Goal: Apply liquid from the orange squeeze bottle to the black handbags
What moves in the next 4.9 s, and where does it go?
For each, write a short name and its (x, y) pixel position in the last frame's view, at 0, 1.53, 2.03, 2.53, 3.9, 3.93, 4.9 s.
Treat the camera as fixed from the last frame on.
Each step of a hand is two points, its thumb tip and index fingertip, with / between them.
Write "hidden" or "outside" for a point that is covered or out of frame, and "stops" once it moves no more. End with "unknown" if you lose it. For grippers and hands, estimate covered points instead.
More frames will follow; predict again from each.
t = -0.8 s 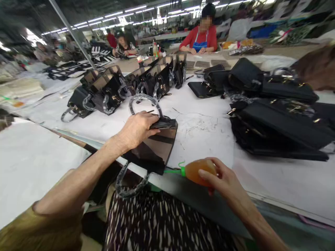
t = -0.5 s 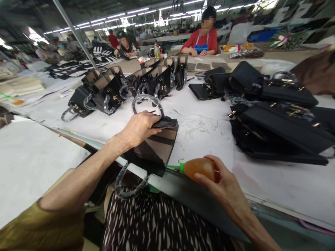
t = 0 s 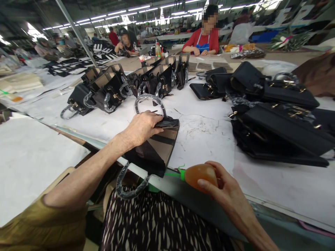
black handbag with plastic-wrapped handles: (155, 149) (157, 119) (168, 127) (164, 129) (159, 139) (158, 141) hidden
orange squeeze bottle with green nozzle: (200, 176) (308, 160) (304, 144) (195, 78) (210, 78) (205, 84) (202, 93)
left hand: (162, 129)/(157, 127) (164, 100)/(166, 96) (180, 160)/(175, 159) (162, 160)/(168, 155) (152, 131)/(148, 137) (151, 133)/(148, 139) unknown
right hand: (200, 178)/(204, 166) (311, 164)/(287, 149) (300, 137)/(270, 129) (208, 69)/(188, 79) (223, 68)/(195, 83) (218, 72)/(192, 86) (210, 81)/(194, 93)

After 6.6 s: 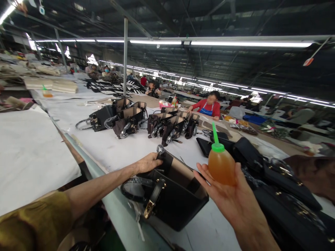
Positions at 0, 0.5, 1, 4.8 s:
black handbag with plastic-wrapped handles: (175, 193) (175, 175) (136, 219) hidden
orange squeeze bottle with green nozzle: (221, 167) (236, 185) (244, 204) (206, 221)
left hand: (164, 163)/(165, 165) (181, 141)/(177, 142) (166, 171)/(167, 167) unknown
right hand: (232, 162)/(214, 160) (244, 183)/(223, 180) (247, 210)/(250, 187) (206, 231)/(210, 207)

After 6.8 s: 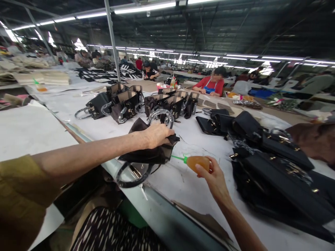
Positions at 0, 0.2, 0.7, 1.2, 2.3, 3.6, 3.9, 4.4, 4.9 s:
black handbag with plastic-wrapped handles: (149, 149) (150, 147) (151, 151) (149, 154) (147, 159) stops
orange squeeze bottle with green nozzle: (198, 164) (195, 158) (194, 155) (192, 157) hidden (192, 164) (192, 169) (195, 177) (197, 183)
left hand: (166, 139)/(167, 139) (166, 139)/(167, 138) (165, 143)/(165, 144) (163, 146)/(163, 147) (161, 152)/(161, 153) stops
right hand: (198, 164)/(203, 158) (194, 158)/(200, 152) (192, 156)/(197, 150) (192, 159)/(195, 152) unknown

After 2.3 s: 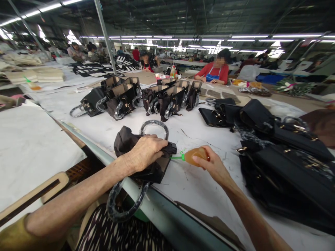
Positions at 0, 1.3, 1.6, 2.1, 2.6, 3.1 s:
orange squeeze bottle with green nozzle: hidden (196, 164) (197, 169) (200, 179) (202, 185) (201, 191)

